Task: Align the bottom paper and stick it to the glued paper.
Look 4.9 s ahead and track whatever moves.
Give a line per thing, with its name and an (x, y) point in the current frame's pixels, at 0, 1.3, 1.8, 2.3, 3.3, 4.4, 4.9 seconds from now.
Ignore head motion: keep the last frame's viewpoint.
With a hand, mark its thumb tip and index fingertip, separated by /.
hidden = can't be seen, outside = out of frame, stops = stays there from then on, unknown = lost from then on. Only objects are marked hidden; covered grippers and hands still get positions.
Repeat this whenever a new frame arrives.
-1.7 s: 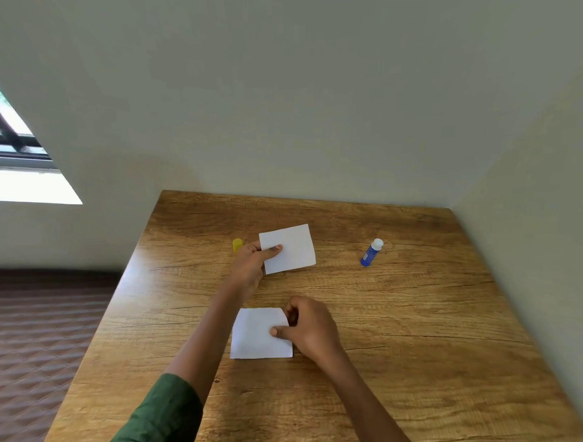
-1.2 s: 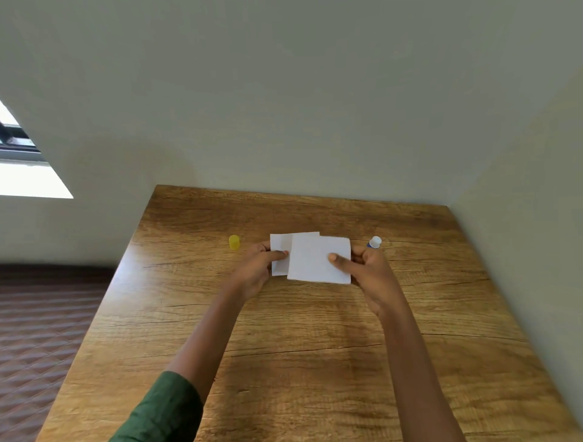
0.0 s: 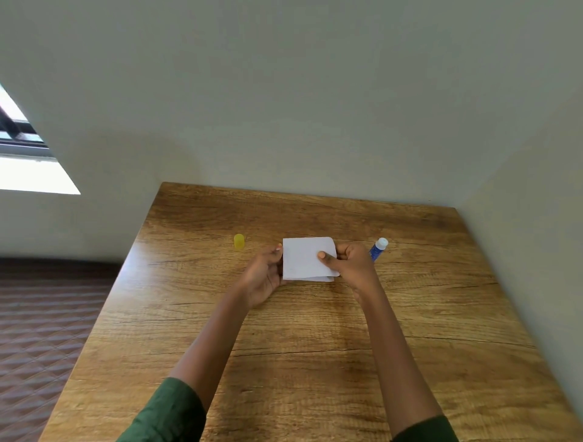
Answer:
left hand: (282, 249)/(297, 246) (291, 254)/(301, 247) (292, 255)/(301, 249) (291, 255)/(301, 249) (291, 255)/(302, 248) (302, 238)/(303, 239) (305, 241)/(306, 243)
right hand: (318, 253)/(321, 249) (323, 250)/(326, 248) (326, 250)/(332, 247) (326, 254)/(332, 249) (323, 253)/(331, 246) (329, 242)/(331, 241) (312, 236)/(328, 228)

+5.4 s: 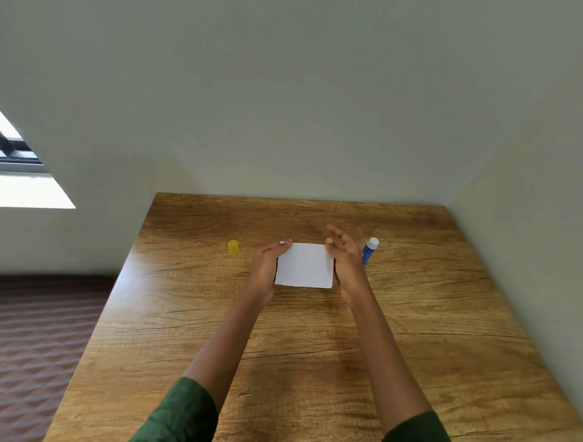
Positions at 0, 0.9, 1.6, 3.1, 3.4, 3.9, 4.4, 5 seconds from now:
white paper square: (304, 265) (304, 272) (312, 263) (309, 234) (302, 238) (306, 254) (298, 262) (305, 273)
left hand: (292, 243)/(295, 245) (288, 251)/(299, 259) (293, 254)/(295, 256) (299, 254)/(298, 250) (295, 258)/(295, 255) (287, 247)/(291, 255) (280, 259)/(279, 262) (291, 268)/(284, 270)
right hand: (326, 240)/(325, 226) (303, 239)/(299, 240) (290, 245)/(301, 239) (316, 244)/(328, 234) (328, 243)/(328, 238) (327, 234)/(326, 239) (314, 268)/(322, 242) (322, 274)/(331, 264)

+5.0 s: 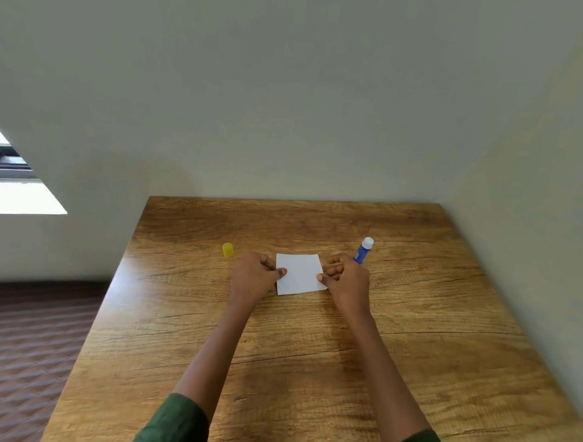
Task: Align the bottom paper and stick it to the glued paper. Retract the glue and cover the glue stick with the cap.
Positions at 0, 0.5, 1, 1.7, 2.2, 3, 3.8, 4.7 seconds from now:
blue glue stick: (363, 251) (363, 251) (365, 247) (297, 254) (302, 251) (298, 244) (305, 243) (305, 236)
left hand: (287, 270)/(279, 272) (281, 264)/(271, 257) (277, 252)/(280, 253) (294, 244)/(310, 246) (298, 241)/(308, 245) (294, 235)/(304, 237) (302, 234)/(313, 238) (300, 231)/(311, 233)
right hand: (317, 275)/(326, 265) (341, 269)/(344, 265) (353, 253)/(362, 252) (298, 262)/(287, 267) (284, 267)/(300, 266) (295, 257)/(288, 261) (297, 259)/(296, 262) (297, 254)/(289, 256)

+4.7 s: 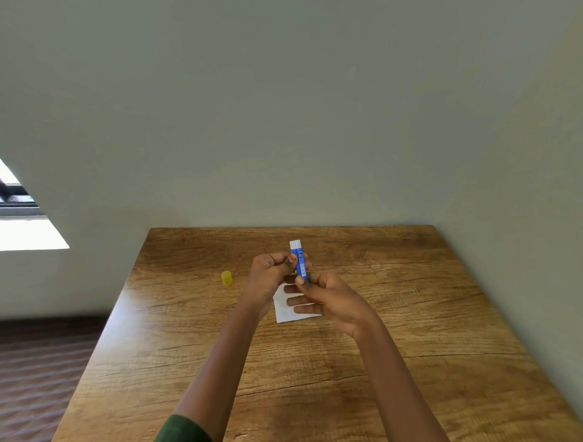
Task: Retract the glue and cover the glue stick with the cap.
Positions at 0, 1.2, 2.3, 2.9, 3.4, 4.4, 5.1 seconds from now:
right hand: (293, 279)/(286, 281) (293, 279)/(287, 279) (290, 279)/(301, 276) (287, 279)/(302, 276) (287, 281)/(304, 279) (294, 278)/(292, 280) (294, 274)/(286, 278)

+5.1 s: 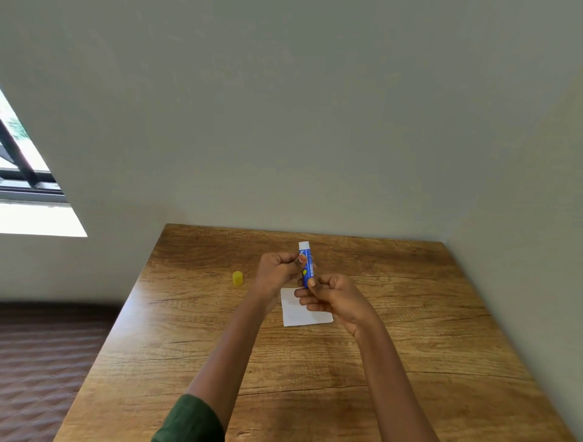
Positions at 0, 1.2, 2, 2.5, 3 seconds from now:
blue glue stick: (307, 263) (253, 286) (290, 293) (309, 278) (352, 285)
yellow glue cap: (238, 278) (236, 269) (294, 267) (310, 259) (357, 272)
left hand: (307, 258)/(313, 263) (252, 283)/(259, 279) (295, 286)/(295, 280) (310, 277)/(313, 270) (333, 283)/(330, 264)
right hand: (306, 280)/(297, 283) (243, 276)/(238, 269) (290, 277)/(288, 261) (312, 285)/(318, 255) (340, 293)/(348, 284)

